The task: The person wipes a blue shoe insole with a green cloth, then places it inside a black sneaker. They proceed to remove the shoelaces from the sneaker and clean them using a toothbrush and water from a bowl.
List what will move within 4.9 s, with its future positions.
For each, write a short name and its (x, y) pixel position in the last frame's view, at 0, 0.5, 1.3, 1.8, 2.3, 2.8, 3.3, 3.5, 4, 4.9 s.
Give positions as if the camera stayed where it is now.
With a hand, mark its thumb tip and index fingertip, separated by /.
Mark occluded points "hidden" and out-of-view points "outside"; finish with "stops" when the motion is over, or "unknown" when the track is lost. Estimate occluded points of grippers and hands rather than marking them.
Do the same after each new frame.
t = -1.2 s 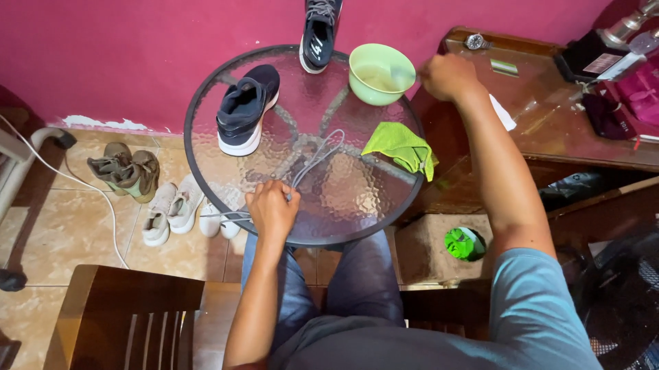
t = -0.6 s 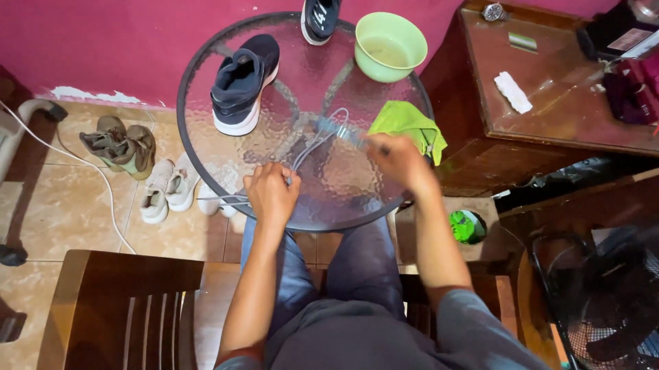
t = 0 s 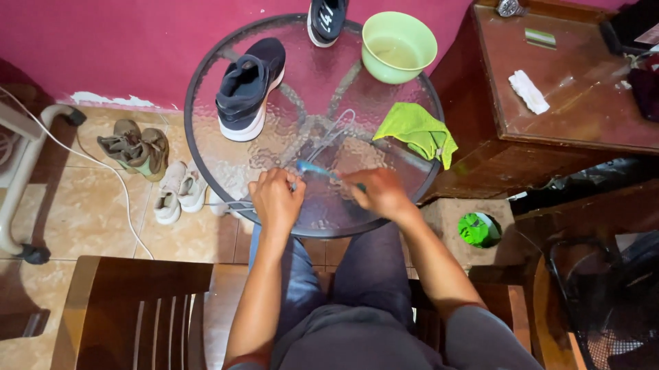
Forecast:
blue toothbrush: (327, 175) (333, 165) (334, 170) (345, 155) (347, 157) (344, 157) (341, 155) (358, 137) (364, 135) (345, 155)
right hand: (349, 186)/(341, 181) (352, 178)/(347, 177) (354, 181)/(347, 177) (363, 167)/(357, 162) (365, 169)/(358, 163) (363, 168)/(355, 164) (361, 174)/(358, 173) (371, 150)/(369, 146) (377, 146)/(373, 142) (362, 167)/(361, 165)

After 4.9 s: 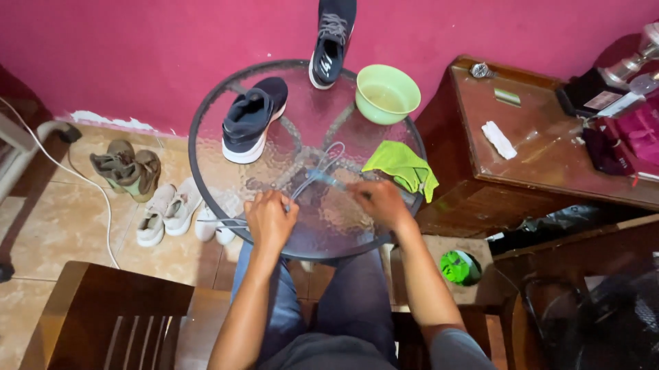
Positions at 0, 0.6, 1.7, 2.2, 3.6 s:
blue toothbrush: (337, 184) (336, 183) (412, 112) (413, 114) (355, 166)
right hand: (352, 196)/(351, 194) (350, 192)/(348, 191) (420, 113)/(418, 111) (427, 119)/(421, 113) (367, 180)/(360, 170)

